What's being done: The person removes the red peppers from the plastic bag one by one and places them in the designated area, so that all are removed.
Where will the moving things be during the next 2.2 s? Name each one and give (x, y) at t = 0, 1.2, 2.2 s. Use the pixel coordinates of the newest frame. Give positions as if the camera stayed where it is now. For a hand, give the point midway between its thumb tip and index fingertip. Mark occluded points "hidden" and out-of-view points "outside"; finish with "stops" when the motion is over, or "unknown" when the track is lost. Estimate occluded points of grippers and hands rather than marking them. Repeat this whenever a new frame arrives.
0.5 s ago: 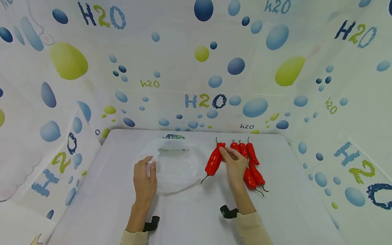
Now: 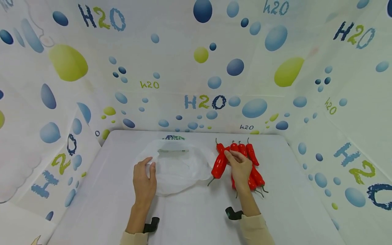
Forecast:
red pepper with green stem: (219, 165) (224, 176) (228, 174)
right hand: (223, 150) (222, 162) (223, 164)

